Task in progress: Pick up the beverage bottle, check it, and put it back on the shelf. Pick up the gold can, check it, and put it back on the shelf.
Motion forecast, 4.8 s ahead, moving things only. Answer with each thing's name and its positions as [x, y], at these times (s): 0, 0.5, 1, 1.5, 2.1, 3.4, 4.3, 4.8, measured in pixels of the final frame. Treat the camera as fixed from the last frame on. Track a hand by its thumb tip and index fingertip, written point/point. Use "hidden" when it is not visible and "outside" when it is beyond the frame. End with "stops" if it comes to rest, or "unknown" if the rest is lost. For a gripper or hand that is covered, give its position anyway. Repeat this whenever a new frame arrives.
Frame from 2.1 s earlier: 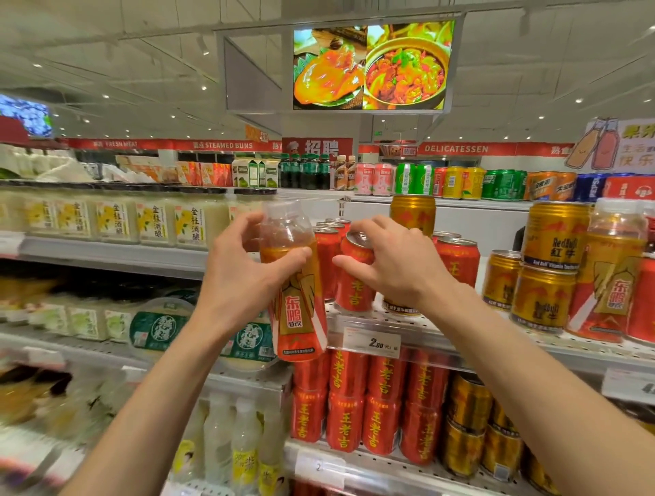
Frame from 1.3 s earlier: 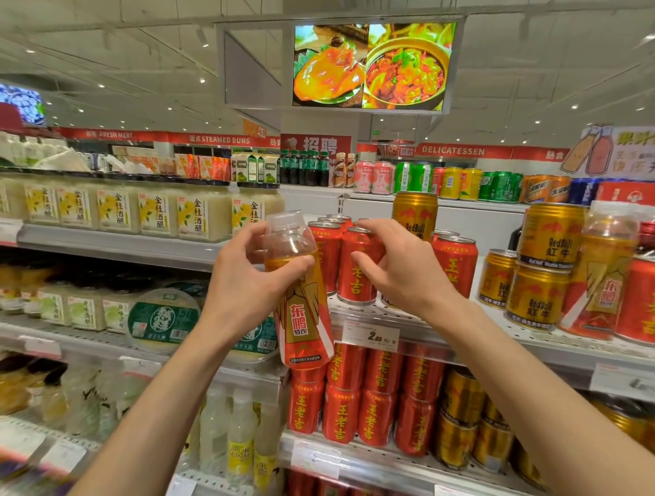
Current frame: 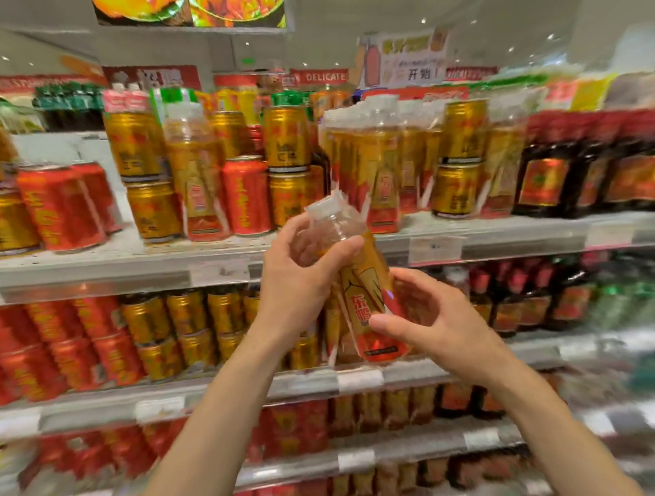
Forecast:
amber Dongpeng drink bottle: [357, 279] [438, 231] [439, 201] [434, 159] [427, 169] [419, 168] stops
left hand: [363, 245]/[330, 218] [441, 193]/[422, 169] [443, 161]/[428, 139] [398, 146]/[376, 132] [395, 192]/[359, 157] [412, 204]/[352, 158] [445, 170]/[437, 158] [452, 150]/[448, 141]
right hand: [367, 318]/[370, 273] [451, 263]/[451, 225] [464, 235]/[460, 188] [446, 185]/[457, 154] [436, 192]/[452, 162] [433, 200]/[439, 173] [511, 157]/[509, 153] [470, 105]/[476, 97]

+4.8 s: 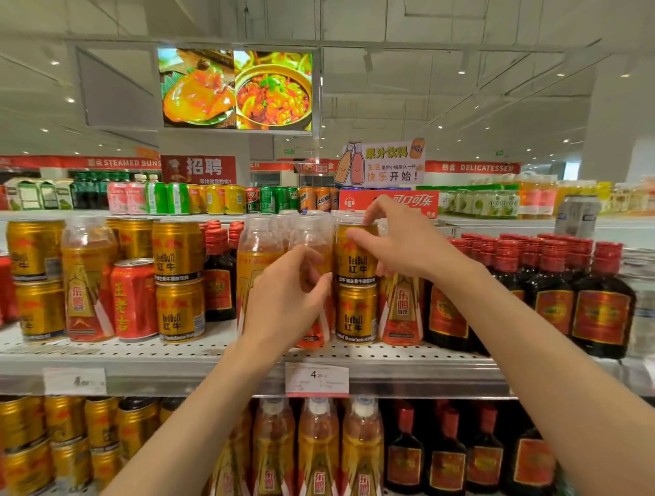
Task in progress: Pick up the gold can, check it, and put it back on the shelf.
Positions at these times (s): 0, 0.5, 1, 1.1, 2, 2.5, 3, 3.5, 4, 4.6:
gold Red Bull can: [356, 254] [363, 250] [394, 358] [383, 399] outside outside [42, 438] [80, 331] [133, 319] [145, 316]
left hand: [329, 272]/[323, 263] [326, 281]/[325, 266] [319, 383]/[312, 347] [302, 414]/[296, 376] outside/[69, 495] [31, 491]/[59, 453] outside/[11, 384] [51, 315]/[68, 288] [111, 281]/[121, 258] [112, 301]/[121, 245]
right hand: [344, 230]/[361, 220] [353, 234]/[384, 232] [409, 344]/[437, 354] [399, 390]/[431, 400] outside outside outside/[43, 435] [40, 306]/[80, 308] [103, 296]/[136, 293] [118, 292]/[152, 290]

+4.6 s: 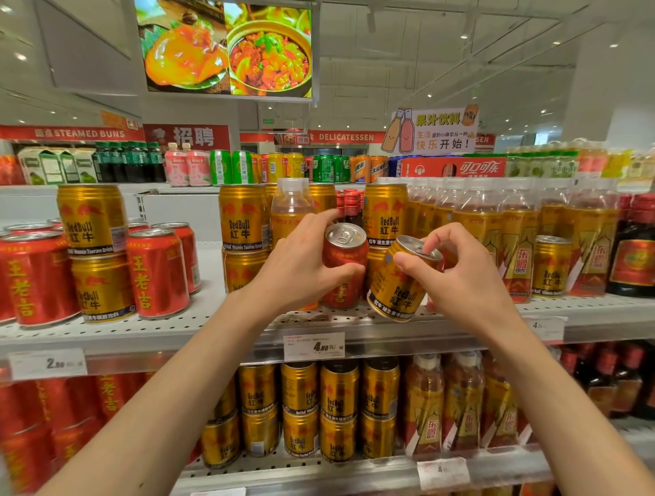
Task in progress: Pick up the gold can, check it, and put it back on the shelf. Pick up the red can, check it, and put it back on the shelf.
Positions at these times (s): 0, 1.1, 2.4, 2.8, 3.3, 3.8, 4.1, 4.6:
gold Red Bull can: [403, 278] [341, 274] stops
red Wanglaoji can: [343, 266] [264, 280] [261, 281] [228, 307] [195, 379] [182, 387] [139, 368] [15, 305]
left hand: [365, 265]/[342, 209] [267, 265]/[244, 222] [258, 260]/[239, 226] [196, 288]/[196, 256] [138, 368]/[156, 333] [128, 373]/[145, 342] [68, 357]/[96, 324] outside
right hand: [398, 254]/[423, 251] [328, 253]/[338, 249] [331, 258]/[339, 240] [233, 356]/[252, 304] [172, 437]/[205, 378] [171, 438]/[199, 383] [108, 420]/[147, 364] outside/[13, 303]

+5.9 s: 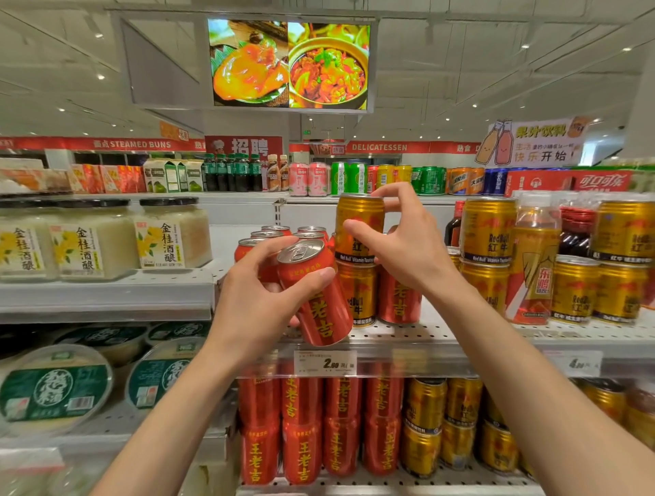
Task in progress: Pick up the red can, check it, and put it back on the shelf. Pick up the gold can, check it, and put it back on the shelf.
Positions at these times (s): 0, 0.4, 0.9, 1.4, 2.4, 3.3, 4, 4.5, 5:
red Wanglaoji can: [314, 292] [318, 292] [329, 291] [306, 288] [351, 288] [358, 286] stops
gold Red Bull can: [359, 229] [386, 203] [405, 213] stops
gold Red Bull can: [356, 294] [356, 294] [356, 294] [356, 294] [417, 319] [427, 335] outside outside [595, 231]
left hand: [328, 272]/[301, 236] [333, 273]/[306, 236] [345, 270]/[319, 234] [320, 269]/[297, 230] [375, 264]/[357, 237] [354, 318]/[354, 300] [507, 386]/[504, 366] [543, 334]/[535, 311] [527, 327]/[519, 309]
right hand: [344, 221]/[372, 194] [376, 191]/[406, 168] [395, 204]/[422, 167] [347, 257]/[358, 245] [408, 310]/[441, 288] [430, 320]/[461, 313] outside outside [590, 217]/[597, 196]

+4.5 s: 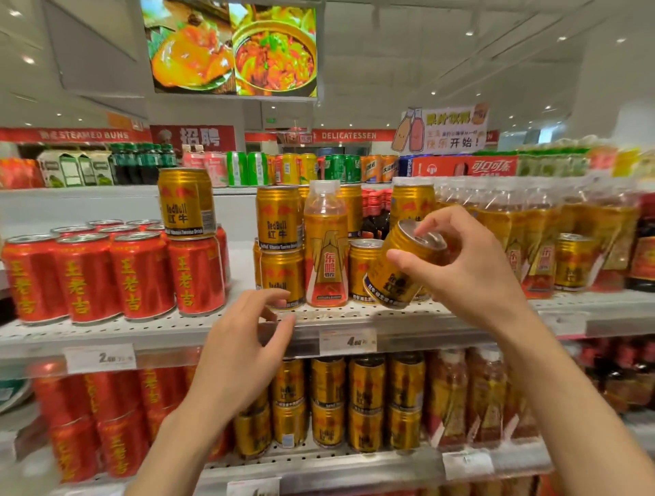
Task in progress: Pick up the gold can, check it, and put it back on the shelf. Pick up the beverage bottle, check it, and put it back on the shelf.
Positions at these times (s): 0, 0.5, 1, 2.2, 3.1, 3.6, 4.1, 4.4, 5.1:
gold Red Bull can: [187, 202] [187, 202] [187, 202] [189, 204] [186, 214] [278, 272] [312, 284] [279, 280] [260, 291]
gold Red Bull can: [403, 264] [370, 215] stops
left hand: [293, 315]/[291, 294] [290, 310]/[289, 293] [286, 306]/[285, 291] [165, 202]/[161, 183] [169, 217]/[161, 202] [269, 283]/[270, 255] [318, 293]/[305, 271] [287, 288]/[266, 263] [267, 299]/[239, 272]
right hand: [389, 255]/[416, 233] [350, 202]/[366, 182] [353, 203]/[365, 177] [189, 204]/[209, 175] [190, 221]/[208, 183] [291, 287]/[302, 247] [349, 283]/[342, 254] [329, 199]/[333, 173] [296, 203]/[325, 170]

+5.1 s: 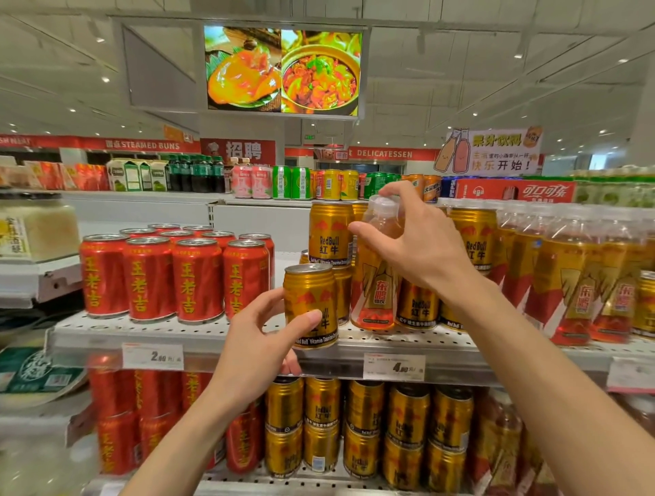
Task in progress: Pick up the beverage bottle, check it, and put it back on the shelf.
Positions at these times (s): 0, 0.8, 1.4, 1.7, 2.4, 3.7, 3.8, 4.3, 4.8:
gold Red Bull can: [311, 306] [373, 307] [375, 303] [375, 296] [372, 290] stops
amber Dongpeng drink bottle: [378, 264] [454, 301] [443, 325] [442, 330] [439, 331] outside outside outside outside
left hand: [320, 315]/[294, 285] [387, 319]/[355, 275] [386, 316]/[354, 275] [380, 311]/[371, 281] [366, 326]/[364, 311] outside/[625, 383] outside/[633, 371] outside outside
right hand: [353, 220]/[383, 188] [463, 222]/[464, 212] [454, 251]/[451, 238] [451, 255]/[448, 244] [462, 254]/[462, 249] outside outside outside outside

